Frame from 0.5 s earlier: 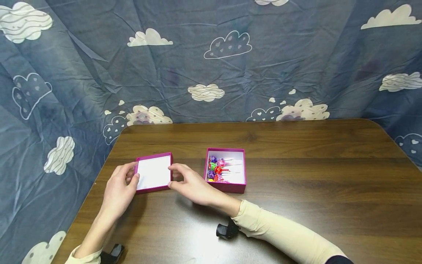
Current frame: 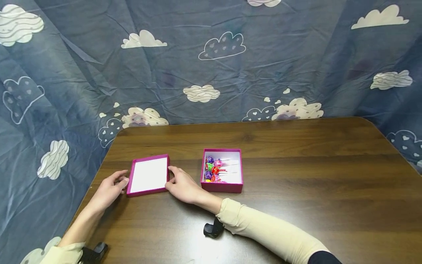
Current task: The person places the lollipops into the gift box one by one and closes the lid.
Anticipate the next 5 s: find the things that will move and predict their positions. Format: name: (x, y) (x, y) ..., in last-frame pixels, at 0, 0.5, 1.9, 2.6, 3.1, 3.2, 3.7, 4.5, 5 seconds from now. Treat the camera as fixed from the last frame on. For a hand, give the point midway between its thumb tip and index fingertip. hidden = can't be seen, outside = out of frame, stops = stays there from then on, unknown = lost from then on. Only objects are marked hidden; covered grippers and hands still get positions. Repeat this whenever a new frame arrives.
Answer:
magenta square gift box lid with white inside: (148, 175) (146, 179) (162, 172) (198, 169) (217, 161) (219, 159) (228, 147) (222, 152) (221, 159)
left hand: (136, 175) (135, 180) (148, 173) (182, 168) (199, 162) (203, 160) (208, 152) (208, 148) (207, 155)
right hand: (174, 175) (171, 178) (190, 170) (227, 169) (246, 160) (248, 157) (255, 144) (249, 150) (248, 156)

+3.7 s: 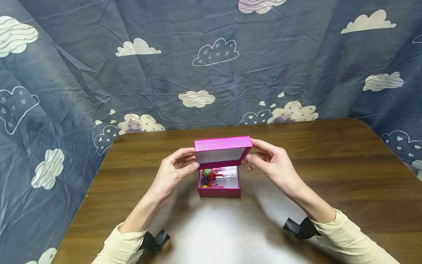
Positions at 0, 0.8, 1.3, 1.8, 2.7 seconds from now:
magenta square gift box lid with white inside: (223, 152) (217, 157) (217, 163) (218, 168) (220, 173)
left hand: (204, 157) (203, 153) (203, 160) (205, 165) (207, 171)
right hand: (250, 148) (245, 154) (243, 160) (244, 165) (244, 168)

